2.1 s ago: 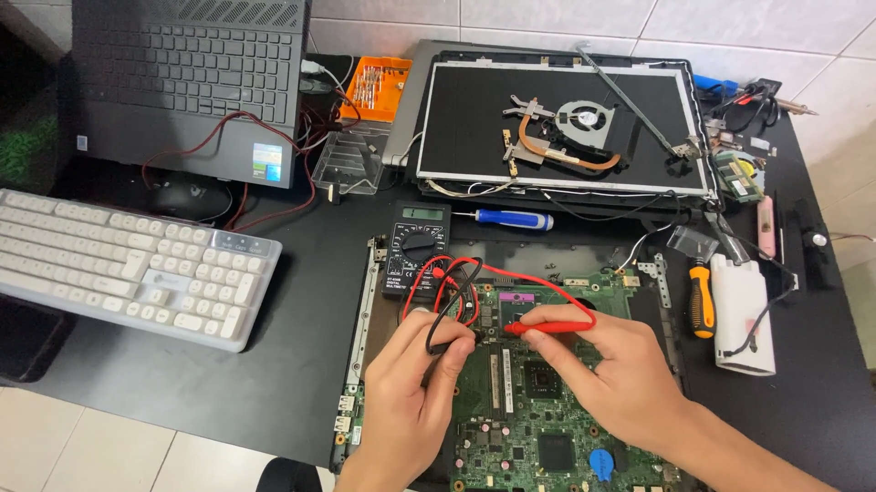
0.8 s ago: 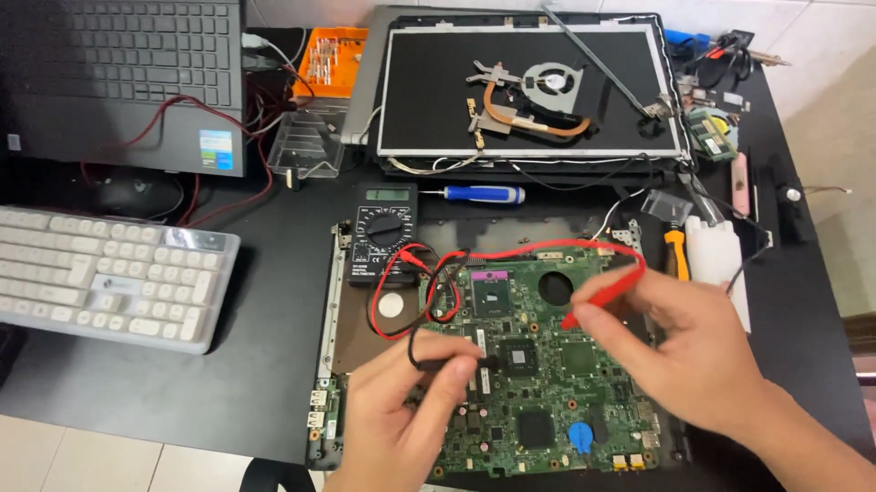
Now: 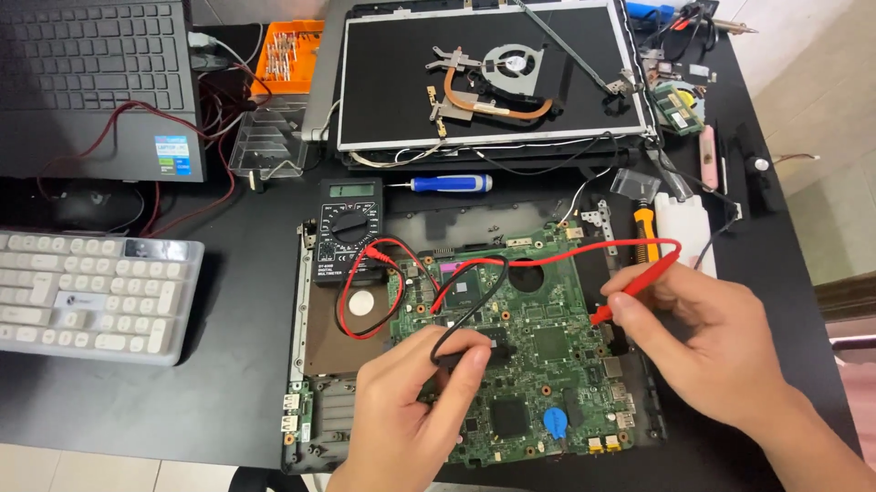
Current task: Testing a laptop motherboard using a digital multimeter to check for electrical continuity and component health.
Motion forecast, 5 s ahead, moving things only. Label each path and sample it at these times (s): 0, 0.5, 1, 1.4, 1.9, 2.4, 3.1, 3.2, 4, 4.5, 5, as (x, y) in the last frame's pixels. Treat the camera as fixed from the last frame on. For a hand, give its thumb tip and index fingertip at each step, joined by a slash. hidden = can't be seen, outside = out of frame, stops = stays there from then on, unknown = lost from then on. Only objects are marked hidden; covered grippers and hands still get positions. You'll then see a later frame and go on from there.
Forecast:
red multimeter probe: (634, 287) (629, 293) (623, 298) stops
black multimeter probe: (474, 355) (538, 345) stops
left hand: (477, 353)/(488, 357) (545, 352)/(546, 340) (541, 353)/(543, 341) (542, 353)/(543, 339) (546, 350)/(546, 343) stops
right hand: (623, 304)/(613, 301) (614, 306)/(608, 311) (606, 311)/(600, 319) stops

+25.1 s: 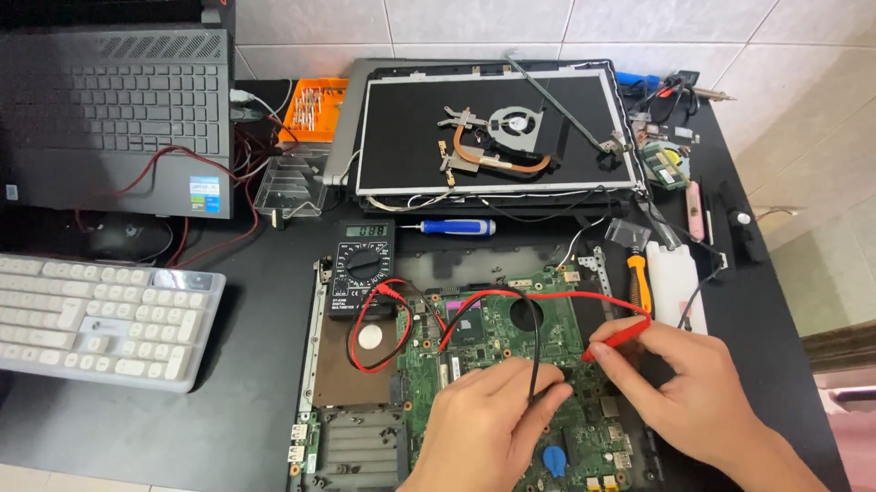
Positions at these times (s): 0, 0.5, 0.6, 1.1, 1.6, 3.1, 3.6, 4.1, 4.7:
red multimeter probe: (617, 338) (630, 337) (630, 339) (624, 349) (615, 384) stops
black multimeter probe: (549, 388) (491, 367) (492, 372) (491, 388) (551, 422) stops
left hand: (560, 390)/(556, 383) (505, 372)/(512, 367) (500, 372)/(511, 374) (500, 383)/(511, 391) (566, 420)/(570, 420) stops
right hand: (602, 352)/(601, 360) (614, 348)/(607, 349) (615, 352)/(607, 352) (609, 362)/(602, 373) (596, 396)/(603, 407) (596, 399)/(605, 413) stops

